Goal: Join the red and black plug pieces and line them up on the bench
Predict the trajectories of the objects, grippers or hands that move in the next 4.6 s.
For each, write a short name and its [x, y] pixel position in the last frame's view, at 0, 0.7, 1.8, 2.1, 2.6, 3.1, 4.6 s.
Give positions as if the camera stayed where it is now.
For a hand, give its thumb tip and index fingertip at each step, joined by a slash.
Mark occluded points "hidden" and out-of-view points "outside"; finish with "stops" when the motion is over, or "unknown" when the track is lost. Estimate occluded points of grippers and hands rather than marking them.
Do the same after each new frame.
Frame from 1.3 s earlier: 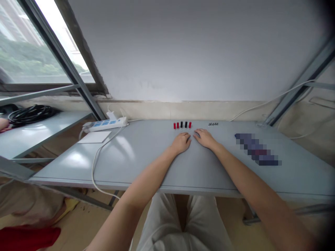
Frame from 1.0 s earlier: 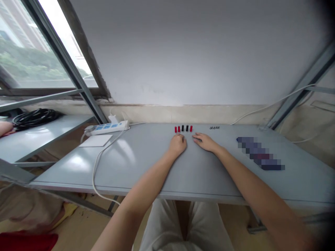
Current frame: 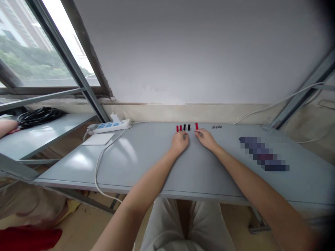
red plug piece: [197, 126] [193, 133] [194, 135] [196, 137] [199, 126] stops
left hand: [187, 136]/[189, 135] [190, 133]/[191, 134] [193, 135]/[192, 136] [194, 136]/[193, 136] [190, 138]/[192, 137] [192, 140]/[195, 140] [186, 137]/[187, 138]
right hand: [195, 132]/[193, 131] [195, 130]/[196, 133] [192, 139]/[192, 138] [191, 141]/[192, 141] [198, 129]/[199, 129] [198, 127]/[198, 128] [190, 133]/[191, 131]

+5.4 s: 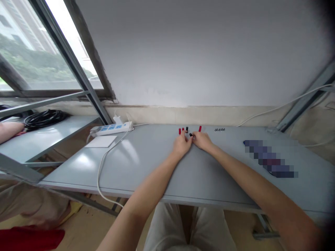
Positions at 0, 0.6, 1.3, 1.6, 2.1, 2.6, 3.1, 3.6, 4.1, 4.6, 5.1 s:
black plug piece: [191, 135] [194, 136] [194, 135] [193, 135] [192, 135] [192, 136] [194, 135] [201, 131] stops
left hand: [190, 138]/[188, 133] [191, 135]/[192, 138] [190, 133]/[192, 135] [188, 133]/[190, 134] [195, 136]/[194, 136] [195, 138]/[193, 138] [195, 138]/[194, 138] [201, 133]/[200, 132] stops
right hand: [192, 138]/[192, 139] [197, 138]/[196, 138] [198, 137]/[196, 136] [197, 138]/[195, 136] [200, 137]/[198, 136] [207, 136]/[206, 135] [204, 135]/[204, 135] stops

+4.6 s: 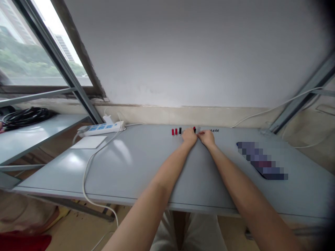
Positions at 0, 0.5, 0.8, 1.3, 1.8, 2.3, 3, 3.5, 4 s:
black plug piece: [180, 130] [180, 130] [180, 130] [180, 130] [180, 130] [189, 134] [188, 137] stops
left hand: [196, 134]/[193, 133] [195, 134]/[193, 133] [193, 138]/[193, 137] [183, 142]/[180, 127] [183, 138]/[180, 124] [185, 134]/[188, 132] [184, 138]/[186, 134] [183, 137]/[186, 135] [183, 133]/[186, 139]
right hand: [198, 135]/[198, 134] [198, 135]/[198, 134] [198, 135]/[197, 134] [198, 136]/[199, 135] [200, 139]/[199, 140] [196, 134]/[195, 137] [191, 136]/[192, 140] [194, 138]/[192, 137] [192, 140]/[189, 137]

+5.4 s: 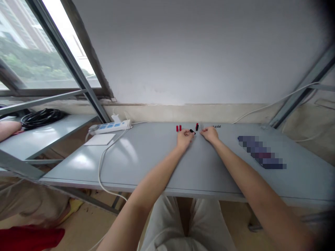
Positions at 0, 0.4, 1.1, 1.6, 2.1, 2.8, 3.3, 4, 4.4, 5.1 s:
red plug piece: [180, 128] [180, 128] [180, 128] [180, 128] [182, 129] [186, 131] [188, 129] [189, 131] [195, 134] [196, 130]
left hand: [194, 133]/[193, 133] [196, 132]/[196, 132] [197, 132]/[195, 132] [197, 135]/[196, 133] [183, 136]/[179, 123] [182, 129]/[185, 129] [184, 129]/[186, 126] [186, 131]/[188, 129] [193, 134]/[194, 133] [195, 134]/[196, 134]
right hand: [201, 132]/[202, 133] [200, 132]/[201, 133] [200, 132]/[201, 132] [200, 132]/[201, 132] [200, 132]/[202, 132] [197, 131]/[197, 133] [193, 129]/[192, 129] [201, 132]/[200, 131] [203, 134]/[204, 134] [202, 135]/[203, 135]

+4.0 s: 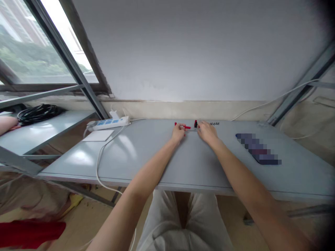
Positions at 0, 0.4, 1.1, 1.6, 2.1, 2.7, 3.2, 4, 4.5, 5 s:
red plug piece: [187, 128] [193, 131] [194, 127] stops
red plug piece: [175, 124] [175, 124] [175, 124] [175, 124] [175, 124] [178, 126] [181, 128] stops
left hand: [184, 128]/[186, 126] [191, 131]/[192, 130] [194, 131]/[195, 131] [195, 131]/[194, 131] [196, 131]/[195, 130] [177, 123]/[178, 118] [179, 125]/[182, 127] [182, 128]/[185, 129] stops
right hand: [200, 129]/[198, 128] [201, 131]/[202, 131] [200, 132]/[201, 132] [199, 132]/[201, 132] [200, 131]/[200, 131] [200, 131]/[200, 131] [199, 130]/[200, 133] [187, 128]/[189, 134] [188, 130]/[188, 130] [191, 134]/[191, 133]

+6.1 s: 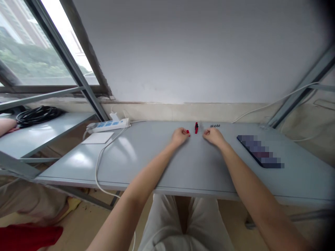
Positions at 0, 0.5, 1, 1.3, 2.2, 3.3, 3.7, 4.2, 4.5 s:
red plug piece: [187, 132] [196, 131] [196, 133] [195, 134] [189, 133] [184, 131] [177, 127] stops
left hand: [189, 135]/[188, 135] [196, 135]/[197, 135] [197, 136]/[198, 130] [193, 134]/[195, 134] [187, 134]/[186, 135] [188, 133]/[186, 135] [179, 130]/[178, 131] [178, 131]/[177, 133] [179, 132]/[175, 130]
right hand: [205, 135]/[205, 137] [202, 135]/[203, 135] [201, 137]/[203, 135] [201, 136]/[203, 135] [202, 137]/[201, 136] [190, 139]/[187, 136] [197, 136]/[194, 134] [207, 130]/[207, 132] [204, 134]/[206, 133]

